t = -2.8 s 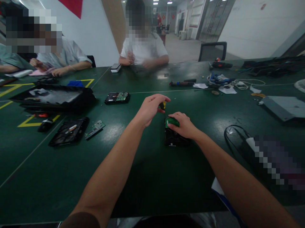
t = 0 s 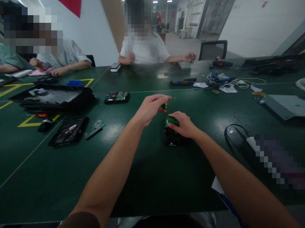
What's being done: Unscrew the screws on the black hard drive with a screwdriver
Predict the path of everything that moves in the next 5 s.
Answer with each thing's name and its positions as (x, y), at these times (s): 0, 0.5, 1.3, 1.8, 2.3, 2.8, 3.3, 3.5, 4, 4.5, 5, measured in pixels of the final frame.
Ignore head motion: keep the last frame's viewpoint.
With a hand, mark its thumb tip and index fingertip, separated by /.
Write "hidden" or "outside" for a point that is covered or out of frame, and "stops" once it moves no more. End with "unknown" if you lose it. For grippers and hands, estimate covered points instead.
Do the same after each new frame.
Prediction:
left hand: (169, 98)/(172, 100) (167, 98)/(167, 100) (168, 97)/(167, 98) (164, 94)/(169, 95) (169, 96)/(165, 96) (169, 96)/(167, 95) (171, 97)/(167, 98) (169, 96)/(169, 97) stops

